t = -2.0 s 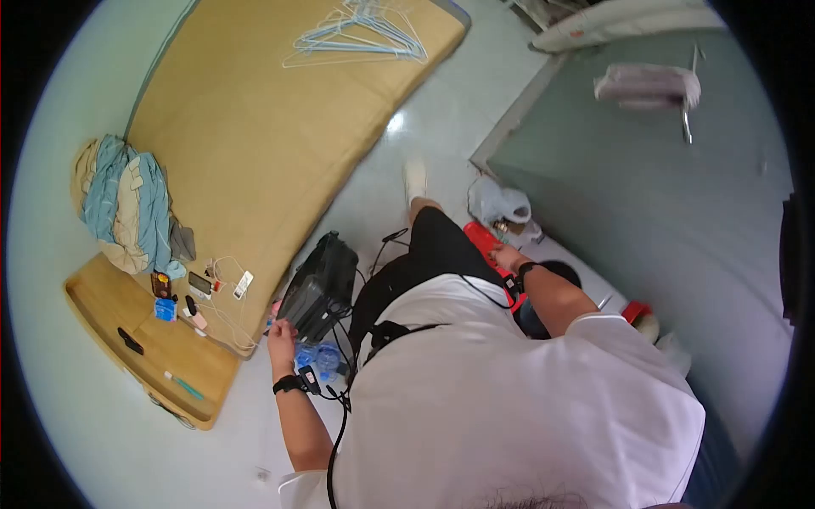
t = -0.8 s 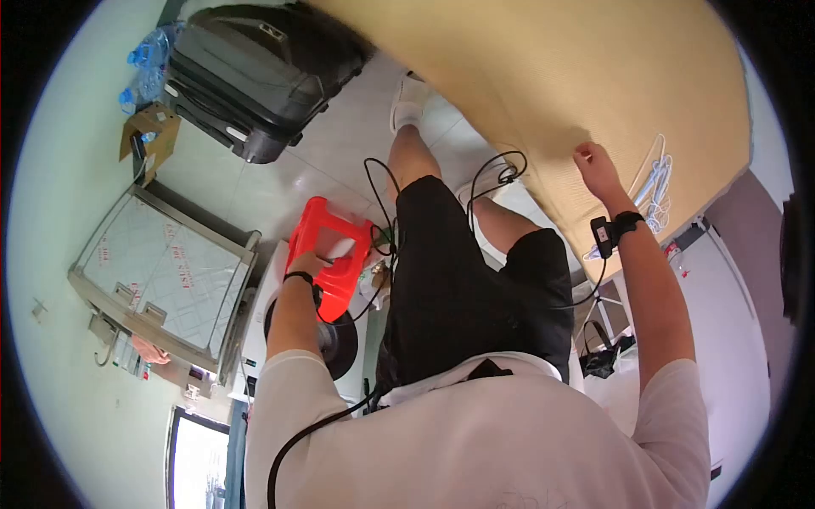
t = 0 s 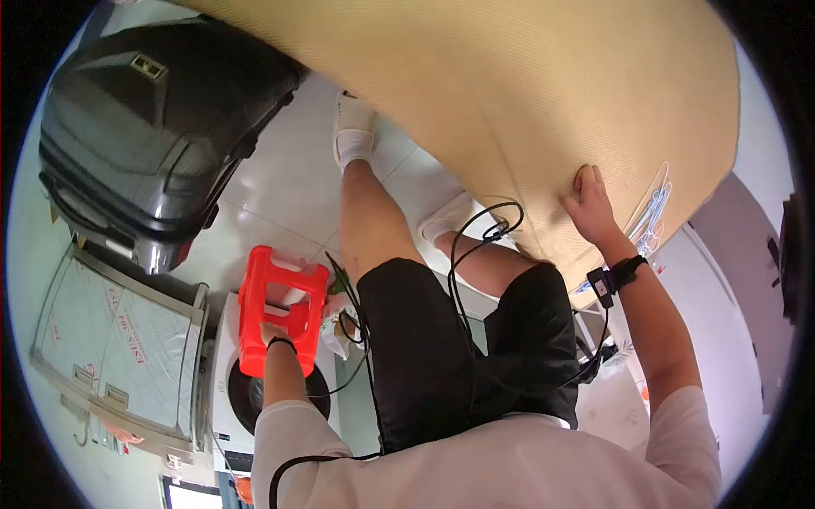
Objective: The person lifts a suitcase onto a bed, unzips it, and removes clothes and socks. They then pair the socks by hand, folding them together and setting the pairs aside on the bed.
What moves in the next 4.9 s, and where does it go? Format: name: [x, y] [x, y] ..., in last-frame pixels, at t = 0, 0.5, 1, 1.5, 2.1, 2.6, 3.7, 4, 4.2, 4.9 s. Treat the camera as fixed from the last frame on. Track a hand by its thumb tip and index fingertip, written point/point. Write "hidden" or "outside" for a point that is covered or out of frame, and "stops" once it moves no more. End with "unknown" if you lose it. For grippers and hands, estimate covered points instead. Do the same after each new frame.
red plastic stool: [283, 309] [291, 285] [384, 233] [422, 254] [461, 257] [461, 257] hidden hidden hidden hidden
dark grey hard-shell suitcase: [163, 137] [163, 137] [163, 137] [163, 137] [163, 137] [163, 137] [154, 164] [149, 200] [146, 267] outside
left hand: [287, 331]/[281, 323] [340, 304]/[335, 294] [276, 278]/[263, 272] [284, 270]/[271, 269] [308, 231]/[303, 232] [284, 216]/[290, 213] [79, 189]/[91, 185] [77, 226]/[83, 233] [66, 295]/[77, 302] unknown
right hand: [569, 198]/[582, 186] [569, 198]/[581, 183] [566, 197]/[579, 180] [568, 201]/[579, 179] [566, 206]/[577, 180] [548, 218]/[551, 208] [517, 363]/[515, 342] [485, 384]/[485, 361] [533, 368]/[532, 350] [544, 438]/[549, 432]

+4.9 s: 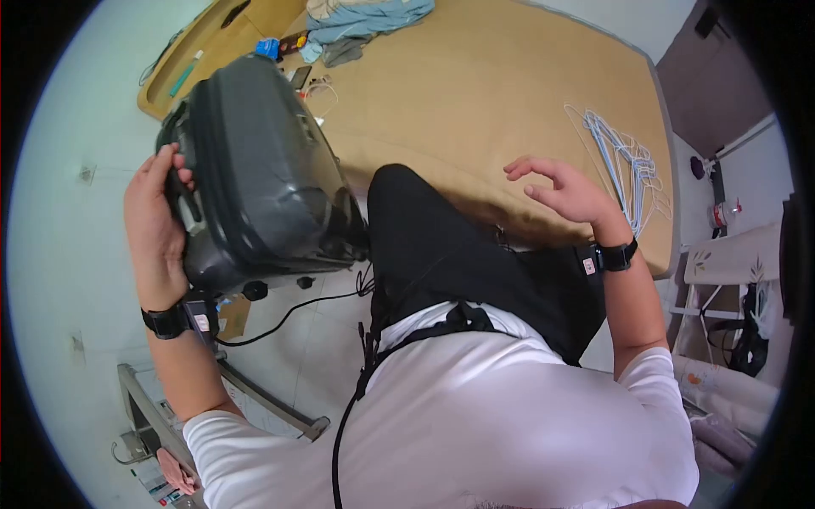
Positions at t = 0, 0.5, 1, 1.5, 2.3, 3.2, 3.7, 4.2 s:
dark grey hard-shell suitcase: [261, 176] [403, 157] [377, 149] [396, 170] [397, 170] [396, 170] [392, 170] [379, 147]
left hand: [166, 149]/[179, 148] [435, 105]/[429, 115] [550, 170]/[518, 131] [317, 229]/[332, 231] [336, 285]/[341, 283] [230, 191]/[241, 201] [276, 125]/[287, 142] [201, 140]/[226, 136]
right hand: [530, 191]/[517, 180] [546, 127]/[527, 118] [503, 115]/[502, 101] [535, 130]/[528, 132] [541, 129]/[534, 134] [539, 136]/[534, 134] [531, 130]/[516, 110] [522, 95]/[505, 62]

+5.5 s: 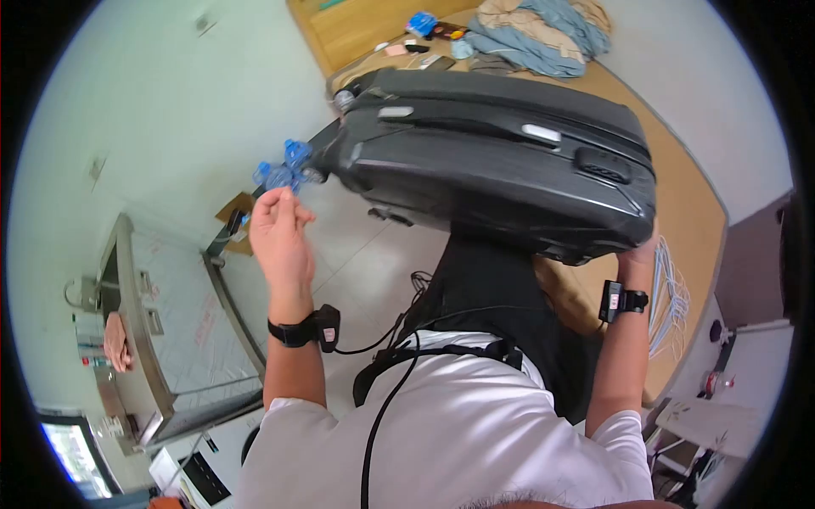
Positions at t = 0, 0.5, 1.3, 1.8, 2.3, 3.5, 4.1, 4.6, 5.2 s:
dark grey hard-shell suitcase: [490, 163] [509, 158] [539, 159] [536, 167] [556, 183] [552, 191] [550, 196] [576, 198] [543, 215]
left hand: [272, 196]/[291, 186] [359, 105]/[353, 96] [453, 84]/[449, 90] [517, 120]/[500, 113] [484, 163]/[470, 175] [507, 189]/[500, 196] [499, 196]/[494, 204] [493, 187]/[483, 197] [496, 211]/[482, 220]
right hand: [653, 208]/[638, 191] [648, 200]/[632, 193] [645, 198]/[632, 201] [644, 207]/[634, 212] [671, 218]/[674, 213] [631, 204]/[619, 199] [632, 216]/[634, 207] [665, 225]/[672, 227] [598, 227]/[601, 228]

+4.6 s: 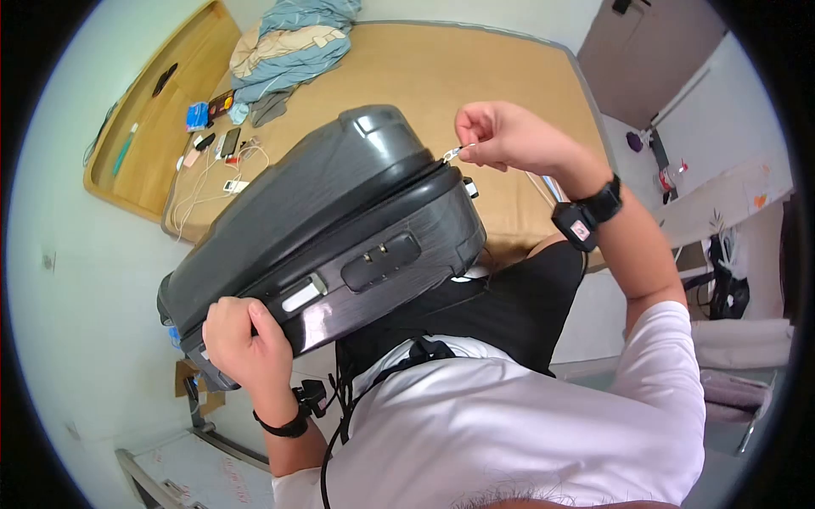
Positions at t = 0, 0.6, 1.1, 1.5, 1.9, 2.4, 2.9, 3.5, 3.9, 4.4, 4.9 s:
dark grey hard-shell suitcase: [329, 242] [349, 244] [346, 249] [344, 250] [323, 268] [333, 265] [354, 267] [351, 270] [354, 271] [362, 271] [366, 270]
small rolled black garment: hidden hidden hidden hidden hidden [352, 276] [352, 276] [352, 276] [352, 276] [393, 149] [454, 68]
left hand: [257, 302]/[260, 314] [273, 319]/[274, 331] [289, 328]/[288, 340] [299, 334]/[297, 341] [318, 335]/[313, 344] [336, 347]/[329, 353] [345, 363]/[335, 369] [330, 370]/[324, 376] stops
right hand: [463, 157]/[474, 151] [432, 183]/[435, 182] [422, 187]/[416, 188] [496, 184]/[464, 146] [502, 249]/[454, 211] [473, 146]/[443, 92] [460, 75]/[449, 69] [447, 111]/[444, 119] [385, 165]/[382, 161] [418, 97]/[416, 95] [442, 207]/[429, 198]

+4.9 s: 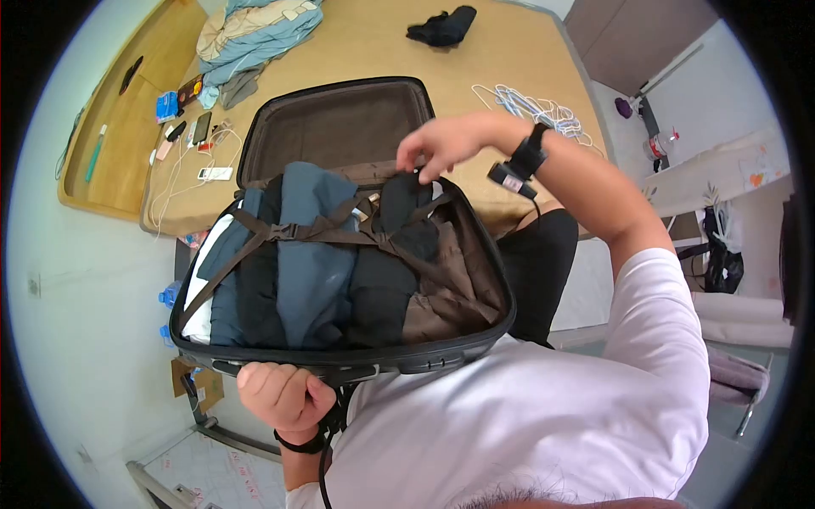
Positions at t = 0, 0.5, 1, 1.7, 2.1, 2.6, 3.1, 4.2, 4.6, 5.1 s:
dark grey hard-shell suitcase: [344, 255] [342, 258] [332, 258] [323, 265] [320, 259] [315, 265] [307, 271] [307, 270] [307, 269] [318, 263]
black trousers: [391, 255] [397, 158] [397, 132] [391, 39] stops
slate blue garment: [312, 257] [312, 257] [312, 257] [312, 257] [313, 250] [409, 48] [443, 47] stops
black shirt: [260, 267] [260, 267] [260, 267] [260, 267] [260, 267] [260, 267] [269, 276] [419, 120] [457, 89] [457, 89]
dark teal garment: [229, 271] [229, 271] [229, 271] [229, 271] [229, 271] [229, 271] [231, 277] [364, 86] [367, 93] [367, 93]
bunch of navy, pale grey and beige socks: hidden hidden hidden hidden hidden [315, 219] [315, 219] [315, 219] [304, 228] [344, 165]
right hand: [426, 177]/[411, 168] outside [424, 163]/[389, 151] [361, 114]/[358, 107] [311, 199]/[330, 197] outside [301, 212]/[247, 204] [403, 118]/[369, 98] [361, 215]/[317, 234] [373, 164]/[348, 152]

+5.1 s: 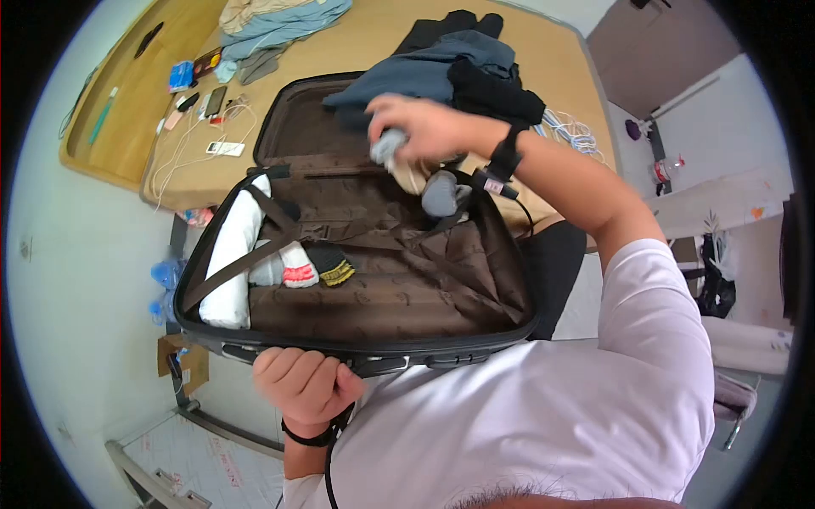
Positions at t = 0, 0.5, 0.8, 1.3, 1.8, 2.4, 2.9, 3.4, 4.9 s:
dark grey hard-shell suitcase: [357, 248] [376, 239] [385, 244] [377, 242] [376, 243] [383, 239] [346, 253] [332, 267] [325, 261]
rolled white garment: [233, 255] [233, 255] [233, 255] [233, 255] [233, 255] [233, 255] [233, 255] [233, 258] [413, 52]
bunch of navy, pale grey and beige socks: [392, 150] [535, 117] [530, 129] stops
bunch of grey and navy socks: [461, 204] [461, 204] [461, 204] [429, 217] [425, 213] [520, 89] [488, 126] stops
right hand: [409, 155]/[386, 139] [530, 115]/[534, 96] [456, 187]/[426, 173] [453, 226]/[404, 208] [445, 221]/[406, 212] [524, 97]/[514, 67] [401, 203]/[383, 199] [286, 274]/[226, 275] [303, 276]/[250, 275]

